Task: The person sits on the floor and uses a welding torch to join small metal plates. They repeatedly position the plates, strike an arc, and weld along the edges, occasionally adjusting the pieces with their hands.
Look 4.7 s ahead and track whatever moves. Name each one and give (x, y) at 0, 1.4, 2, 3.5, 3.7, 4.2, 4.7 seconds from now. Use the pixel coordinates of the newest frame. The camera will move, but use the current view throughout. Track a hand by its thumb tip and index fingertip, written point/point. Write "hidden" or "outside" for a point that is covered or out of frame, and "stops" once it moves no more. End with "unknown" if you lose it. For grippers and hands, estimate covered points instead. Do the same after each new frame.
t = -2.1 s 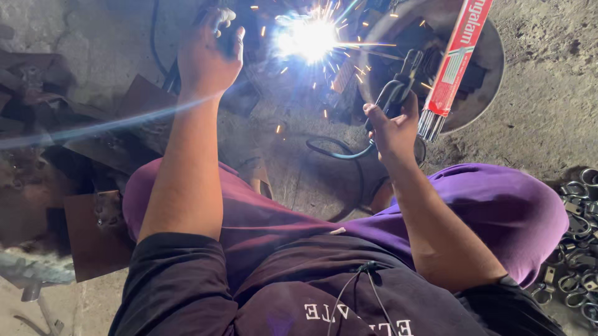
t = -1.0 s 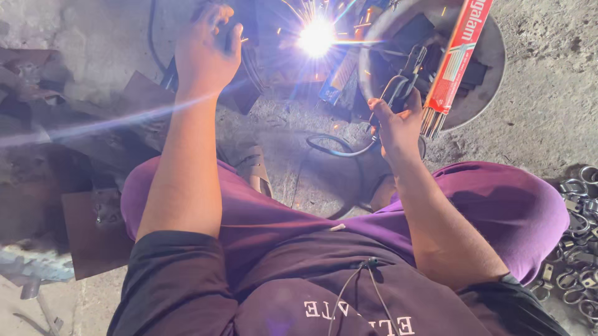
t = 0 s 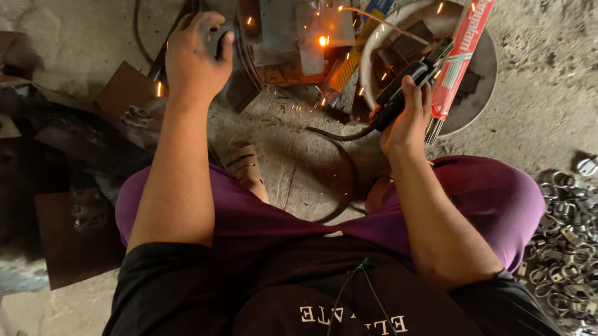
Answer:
black electrode holder with welding rod: (411, 82) (312, 94) (311, 92) (312, 91) (313, 90) (310, 94) (314, 101)
left hand: (227, 35)/(220, 22) (230, 2)/outside (231, 7)/(216, 2) (235, 10)/(222, 2) (237, 12)/(223, 1) (238, 12)/(219, 0) (242, 11)/outside
right hand: (407, 82)/(409, 81) (318, 109)/(319, 85) (318, 109)/(317, 83) (321, 109)/(319, 82) (321, 108)/(319, 82) (330, 115)/(321, 88) (326, 115)/(324, 91)

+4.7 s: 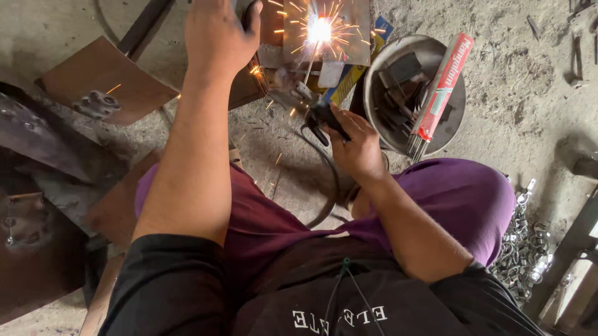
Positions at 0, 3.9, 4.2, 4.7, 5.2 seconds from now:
black electrode holder with welding rod: (320, 112) (468, 68) (428, 30) (373, 27) (386, 37)
left hand: (255, 7)/outside outside (311, 7)/outside (309, 15)/outside (313, 21)/(310, 3)
right hand: (330, 127)/(333, 104) (491, 64)/(463, 63) (394, 44)/(456, 16) (348, 49)/(393, 17) (365, 67)/(397, 30)

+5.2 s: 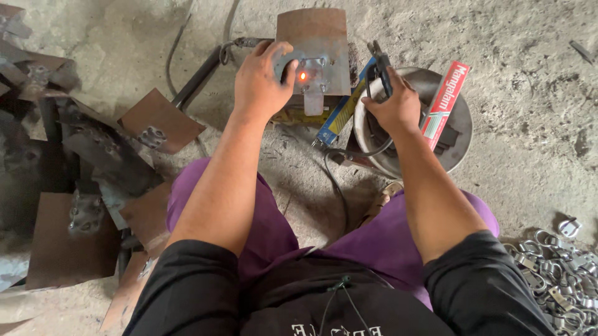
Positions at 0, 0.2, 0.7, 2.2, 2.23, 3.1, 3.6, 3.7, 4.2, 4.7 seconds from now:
black electrode holder with welding rod: (381, 73) (395, 60) (398, 109) (387, 116) (387, 116) (384, 115) stops
left hand: (293, 63)/(288, 49) (291, 66)/(286, 54) (272, 63)/(264, 52) (301, 67)/(295, 58) (301, 68)/(294, 58) (300, 65)/(292, 55) (299, 67)/(292, 57) (301, 67)/(294, 56) (297, 68)/(288, 56) (298, 67)/(287, 56)
right hand: (364, 101)/(392, 66) (375, 80)/(403, 59) (389, 127)/(412, 109) (374, 131)/(396, 112) (374, 131)/(395, 112) (372, 130)/(394, 110) (371, 131)/(393, 111) (371, 132)/(393, 112) (370, 132)/(390, 111) (367, 133)/(388, 109)

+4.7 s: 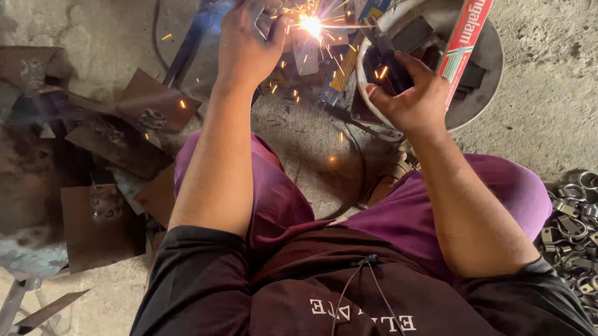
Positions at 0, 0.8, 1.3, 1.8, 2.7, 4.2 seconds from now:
black electrode holder with welding rod: (388, 63) (484, 12) (419, 21) (405, 36) (390, 23) (386, 15)
curved steel plate with welded bracket: (304, 17) (304, 17) outside (303, 6) (305, 6) outside
left hand: (285, 18)/(270, 6) (296, 62)/(295, 69) (300, 76)/(327, 74) (276, 76)/(296, 88) (254, 45)/(261, 66) (226, 18)/(218, 27)
right hand: (372, 86)/(396, 54) (537, 2)/(477, 14) (417, 38)/(418, 25) (399, 63)/(419, 33) (385, 50)/(410, 22) (382, 40)/(402, 15)

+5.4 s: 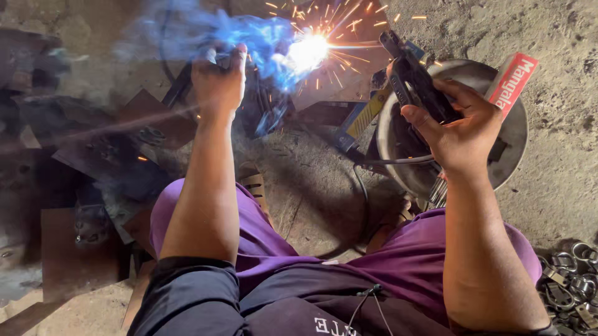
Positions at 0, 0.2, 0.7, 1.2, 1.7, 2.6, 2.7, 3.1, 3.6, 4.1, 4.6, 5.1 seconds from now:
black electrode holder with welding rod: (414, 81) (414, 82) (412, 84) (439, 64) (487, 69) (487, 107) (487, 104) (488, 92) (488, 77) (485, 72) (462, 88) (470, 100)
curved steel plate with welded bracket: (327, 49) (327, 49) (327, 49) (327, 49) (329, 45) (340, 51) (356, 48) outside outside outside outside hidden
plain rusty curved steel plate: hidden hidden hidden hidden hidden (252, 104) (252, 104) (252, 104) (252, 104) (252, 104) (255, 95) (235, 85)
left hand: (242, 45)/(219, 52) (245, 50)/(230, 58) (241, 59)/(242, 61) (242, 78)/(242, 69) (262, 82)/(256, 89) (350, 57)/(355, 57) (342, 37)/(351, 41) outside (94, 117)/(86, 134) (234, 84)/(218, 84) (278, 104)/(262, 102) (250, 102)/(239, 101)
right hand: (408, 111)/(431, 84) (406, 110)/(429, 83) (405, 113)/(429, 86) (442, 95)/(452, 75) (517, 88)/(477, 85) (505, 89)/(484, 89) (507, 84)/(487, 84) (506, 57)/(494, 55) (498, 44)/(495, 44) (510, 65)/(472, 72) (470, 102)/(462, 97) (483, 115)/(471, 106)

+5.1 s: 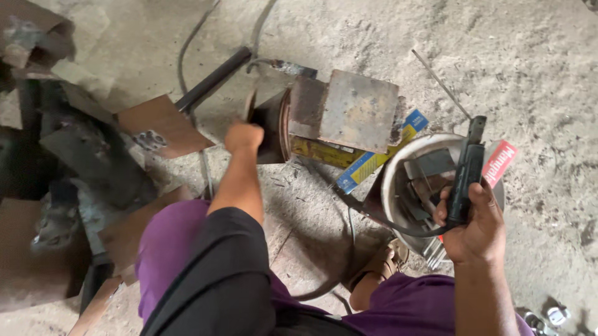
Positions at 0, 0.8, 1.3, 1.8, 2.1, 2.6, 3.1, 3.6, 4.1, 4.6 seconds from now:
black electrode holder with welding rod: (467, 172) (476, 177) (497, 209) (519, 221) (523, 225) (552, 234) (529, 218) (532, 226) (529, 312) (528, 297)
plain rusty curved steel plate: (249, 110) (346, 61) (348, 97) (356, 98) stops
small bent grey metal bracket: (431, 163) (431, 163) (431, 163) (431, 163) (417, 159) (409, 171) (399, 180) (401, 142) (325, 124) (320, 126)
left hand: (253, 127)/(242, 124) (279, 84)/(282, 69) (309, 131)/(328, 117) (323, 140)/(328, 119) (369, 176)/(369, 170) (379, 170)/(385, 166) (383, 166)/(381, 159) (368, 158)/(369, 149) (318, 146)/(318, 138) (316, 152)/(315, 145)
right hand: (478, 186)/(466, 177) (481, 189)/(474, 173) (504, 223)/(493, 201) (530, 238)/(511, 216) (531, 241)/(512, 217) (562, 256)/(538, 237) (539, 231)/(522, 215) (547, 238)/(553, 214) (507, 333)/(421, 326) (504, 331)/(444, 291)

